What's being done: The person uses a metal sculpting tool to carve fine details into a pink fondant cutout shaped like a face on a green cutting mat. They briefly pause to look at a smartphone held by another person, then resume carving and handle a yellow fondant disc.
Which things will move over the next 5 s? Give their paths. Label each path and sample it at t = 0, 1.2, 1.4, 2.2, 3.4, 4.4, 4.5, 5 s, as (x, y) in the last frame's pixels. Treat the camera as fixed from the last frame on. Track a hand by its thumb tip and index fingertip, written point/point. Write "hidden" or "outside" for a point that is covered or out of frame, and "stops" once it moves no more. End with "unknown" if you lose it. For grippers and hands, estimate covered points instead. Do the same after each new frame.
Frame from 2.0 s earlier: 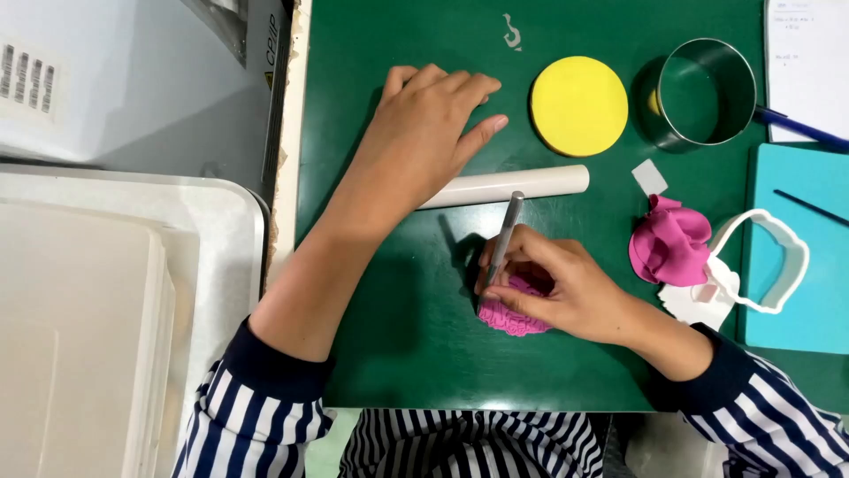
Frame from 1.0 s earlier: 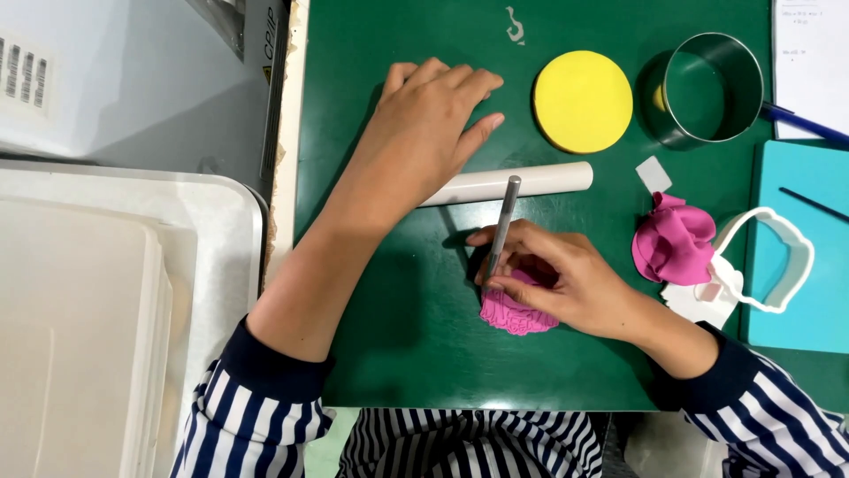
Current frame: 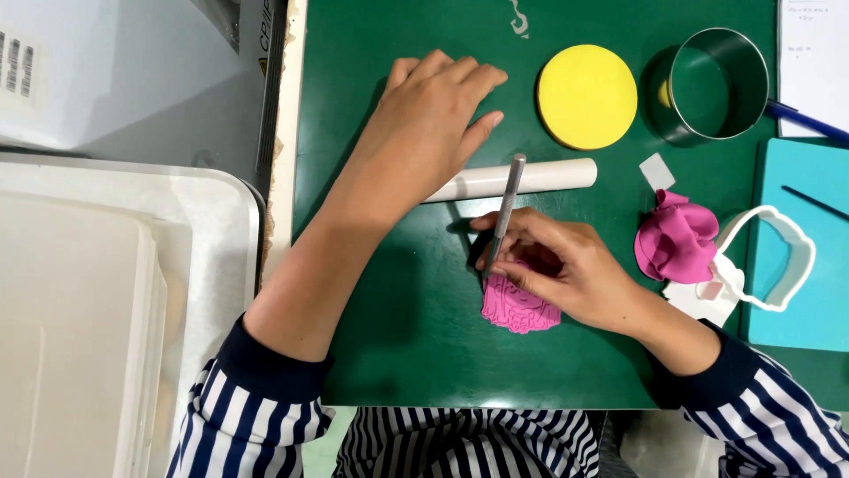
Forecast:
silver metal craft knife: (504, 215) (521, 188) (524, 184) (540, 171) (670, 136) (690, 161) (681, 163) (665, 161)
left hand: (498, 117)/(501, 83) (493, 117)/(503, 81) (492, 117)/(502, 84) (490, 117)/(500, 84) (570, 165)/(543, 163) (515, 193)/(540, 169) stops
right hand: (497, 268)/(480, 229) (502, 246)/(494, 200) (504, 241)/(496, 197) (515, 226)/(519, 198) (600, 181)/(629, 151) (607, 177)/(643, 156) (600, 179)/(633, 157) (591, 186)/(616, 163)

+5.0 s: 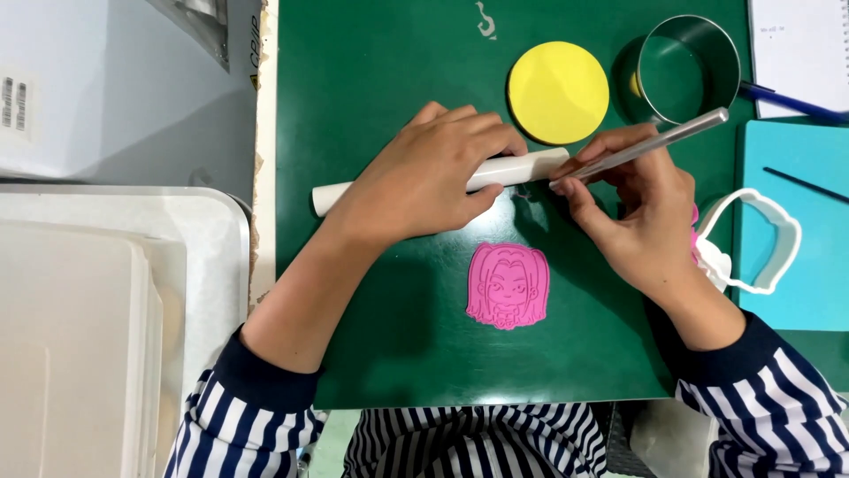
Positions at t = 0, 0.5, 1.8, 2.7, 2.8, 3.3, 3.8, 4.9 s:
silver metal craft knife: (631, 151) (575, 184) (544, 179) (607, 169) (602, 191) (582, 215) stops
left hand: (494, 190)/(514, 164) (495, 165)/(518, 140) (498, 163)/(504, 150) (495, 192)/(493, 205) (489, 198)/(493, 207) (466, 240)/(491, 202) (469, 232)/(493, 202) (470, 187)/(483, 202)
right hand: (563, 180)/(584, 156) (522, 223)/(511, 208) (504, 225)/(517, 196) (543, 209)/(563, 182) (541, 219)/(560, 198) (527, 238)/(536, 221) (523, 243)/(533, 222) (529, 236)/(538, 217)

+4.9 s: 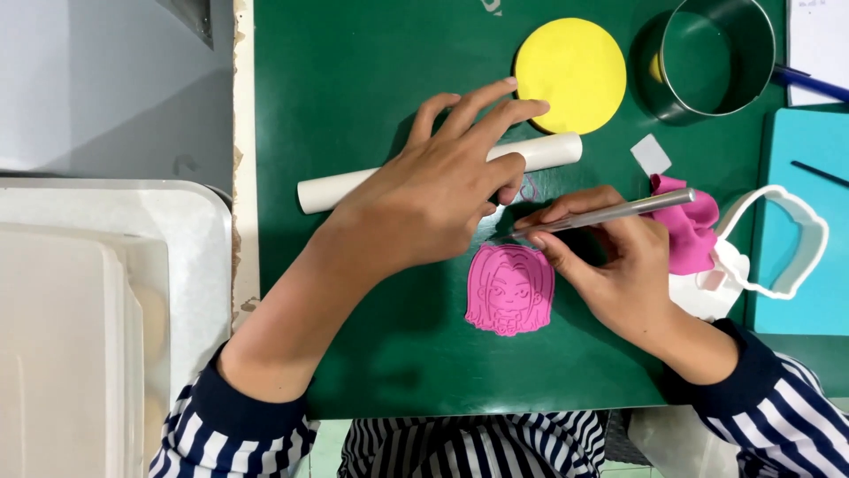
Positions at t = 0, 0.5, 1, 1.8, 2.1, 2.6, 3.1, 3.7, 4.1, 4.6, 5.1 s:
silver metal craft knife: (596, 218) (639, 196) (663, 203) (598, 242) (592, 245) (597, 238) (604, 221) (653, 205) (615, 220) (613, 225) (614, 230)
left hand: (472, 185)/(485, 202) (525, 226)/(508, 215) (534, 207)/(509, 221) (508, 182)/(497, 211) (501, 181)/(494, 203) (498, 185)/(500, 198) (500, 188)/(496, 210) (533, 220)/(504, 231) (509, 197)/(494, 233) (509, 198)/(494, 219) (509, 202)/(493, 220)
right hand: (535, 239)/(546, 219) (564, 213)/(579, 195) (583, 209)/(599, 190) (531, 254)/(555, 235) (526, 256)/(551, 237) (534, 252)/(552, 233) (538, 243)/(557, 221) (583, 217)/(588, 205) (565, 237)/(561, 223) (560, 243)/(556, 227) (558, 246)/(552, 230)

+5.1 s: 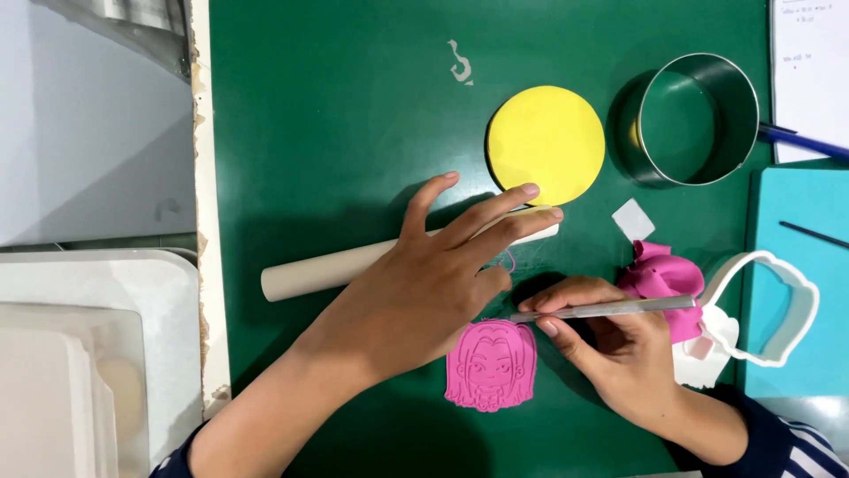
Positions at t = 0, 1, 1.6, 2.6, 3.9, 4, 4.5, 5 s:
silver metal craft knife: (597, 309) (614, 311) (631, 335) (614, 338) (648, 338) (649, 342) (648, 341) (619, 352)
left hand: (487, 284)/(470, 304) (486, 287)/(474, 307) (504, 278)/(479, 297) (493, 279)/(491, 293) (526, 307)/(495, 309) (531, 322)/(502, 309) (502, 278)/(483, 302) (491, 280)/(489, 297)
right hand: (540, 323)/(534, 305) (556, 320)/(554, 306) (569, 342)/(571, 319) (557, 344)/(553, 321) (580, 329)/(574, 317) (581, 331)/(568, 318) (586, 341)/(596, 322) (570, 353)/(571, 333)

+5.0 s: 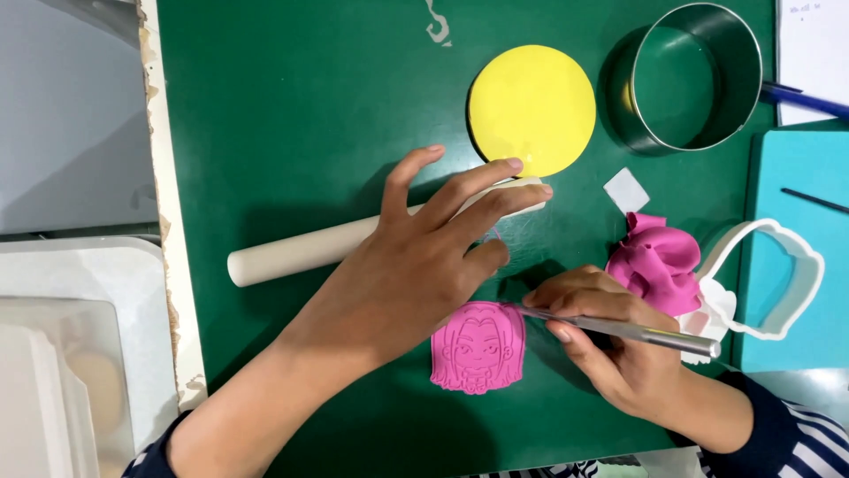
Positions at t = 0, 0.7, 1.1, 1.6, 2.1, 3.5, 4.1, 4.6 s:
silver metal craft knife: (610, 327) (615, 332) (621, 324) (627, 314) (650, 328) (658, 325) (643, 377) (635, 376)
left hand: (476, 256)/(474, 273) (481, 258)/(476, 271) (477, 253)/(474, 272) (489, 271)/(484, 284) (500, 291)/(488, 299) (531, 304)/(511, 284) (526, 281)/(493, 283) (519, 275)/(491, 285)
right hand: (559, 330)/(560, 309) (556, 331)/(555, 309) (561, 327)/(550, 300) (567, 319)/(561, 292) (580, 327)/(582, 304) (585, 323)/(587, 303) (585, 359)/(592, 350) (582, 359)/(587, 348)

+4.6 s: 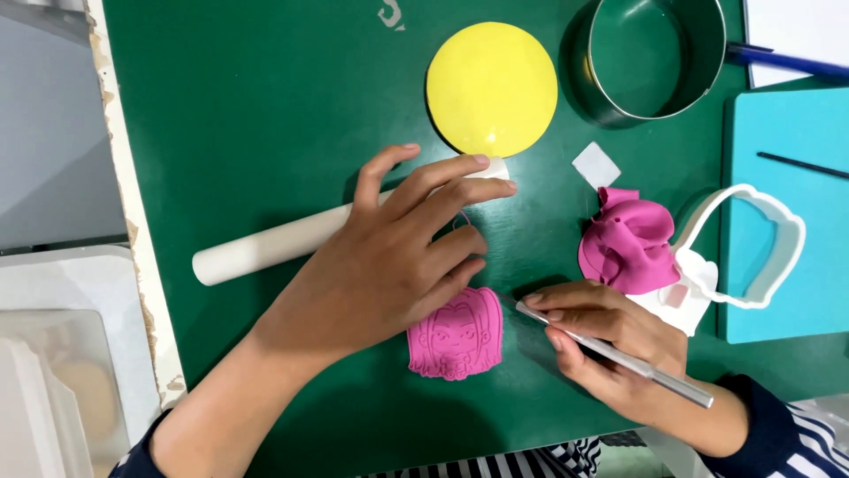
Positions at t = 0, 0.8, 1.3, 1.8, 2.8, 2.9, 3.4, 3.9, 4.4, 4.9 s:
silver metal craft knife: (608, 351) (602, 395) (588, 404) (562, 406) (533, 395) (560, 393) (644, 408) (567, 450) (559, 450) (567, 458)
left hand: (484, 255)/(456, 267) (481, 252)/(459, 262) (477, 249)/(455, 259) (471, 247)/(455, 255) (476, 255)/(458, 258) (489, 269)/(480, 262) (488, 273)/(456, 282) (456, 226)/(468, 227) (452, 223)/(459, 228) (449, 225)/(458, 229)
right hand: (554, 337)/(559, 325) (539, 359)/(549, 343) (534, 377)/(547, 364) (533, 394)/(543, 383) (530, 431)/(541, 411) (550, 412)/(559, 386) (585, 376)/(579, 363) (533, 416)/(533, 397) (528, 410)/(526, 390) (529, 421)/(531, 405)

